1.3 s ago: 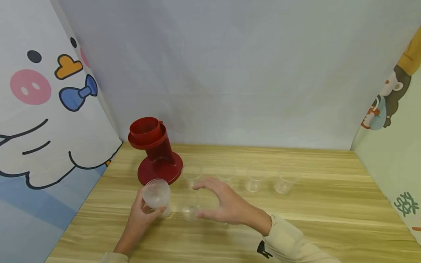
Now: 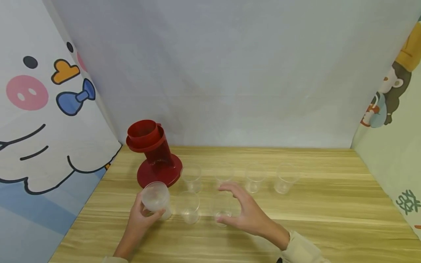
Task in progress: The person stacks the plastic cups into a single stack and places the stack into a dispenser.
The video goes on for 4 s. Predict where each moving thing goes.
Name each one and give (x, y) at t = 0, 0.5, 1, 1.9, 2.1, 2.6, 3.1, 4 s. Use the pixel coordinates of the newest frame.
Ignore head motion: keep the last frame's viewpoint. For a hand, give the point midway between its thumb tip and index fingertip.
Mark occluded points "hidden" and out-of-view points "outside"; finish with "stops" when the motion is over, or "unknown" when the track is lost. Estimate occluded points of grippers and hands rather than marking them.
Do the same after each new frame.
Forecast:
clear plastic cup: (224, 209) (224, 209) (224, 209) (224, 212) (222, 210) (219, 200) (214, 197) (201, 192)
right hand: (214, 199) (219, 202) (220, 203) (223, 203) (222, 202) (220, 197) (218, 195) (209, 192)

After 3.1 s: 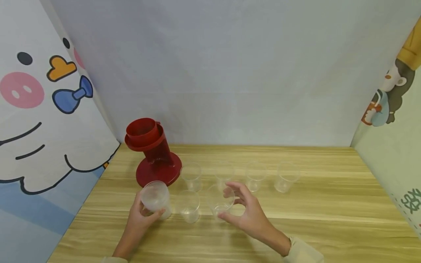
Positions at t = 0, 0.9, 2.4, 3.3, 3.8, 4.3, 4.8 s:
clear plastic cup: (221, 202) (212, 198) (193, 193) (184, 189) (181, 187) (176, 184) (171, 182)
right hand: (219, 195) (210, 192) (194, 186) (185, 181) (182, 180) (177, 178) (172, 175)

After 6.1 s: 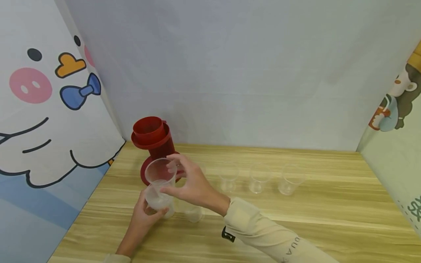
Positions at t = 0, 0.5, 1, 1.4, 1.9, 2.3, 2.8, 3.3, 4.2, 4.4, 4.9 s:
clear plastic cup: (162, 178) (158, 178) (155, 182) (156, 186) (158, 190) (158, 194) stops
right hand: (164, 171) (159, 171) (156, 175) (157, 179) (160, 182) (160, 187) (160, 189) (163, 187) (170, 194) (174, 195) (180, 196)

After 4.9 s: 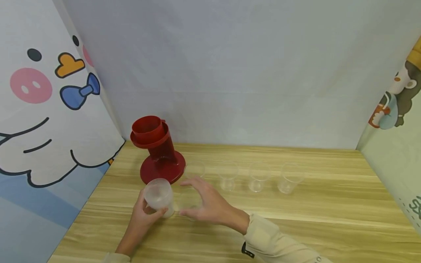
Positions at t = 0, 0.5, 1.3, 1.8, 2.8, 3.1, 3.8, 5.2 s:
clear plastic cup: (191, 203) (191, 203) (191, 203) (192, 202) (195, 200) (193, 199) (193, 193) (186, 184)
right hand: (179, 194) (183, 195) (190, 196) (190, 196) (193, 193) (193, 192) (194, 188) (188, 181)

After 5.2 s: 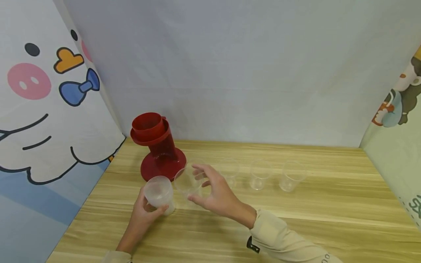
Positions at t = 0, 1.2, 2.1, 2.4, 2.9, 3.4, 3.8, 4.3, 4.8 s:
clear plastic cup: (189, 186) (179, 178) (170, 171) (164, 171) (159, 174) (155, 178) (156, 184) (157, 189) (156, 191)
right hand: (189, 178) (179, 171) (170, 165) (165, 165) (160, 167) (155, 171) (156, 176) (158, 181) (157, 183)

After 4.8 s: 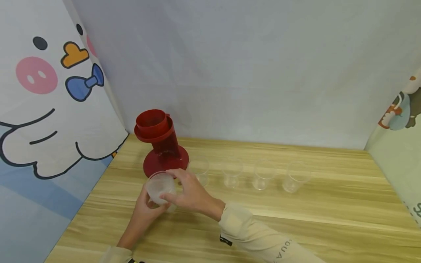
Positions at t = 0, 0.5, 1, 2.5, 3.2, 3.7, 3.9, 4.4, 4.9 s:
right hand: (163, 180) (165, 181) (173, 176) (194, 166) (198, 164) (199, 166) stops

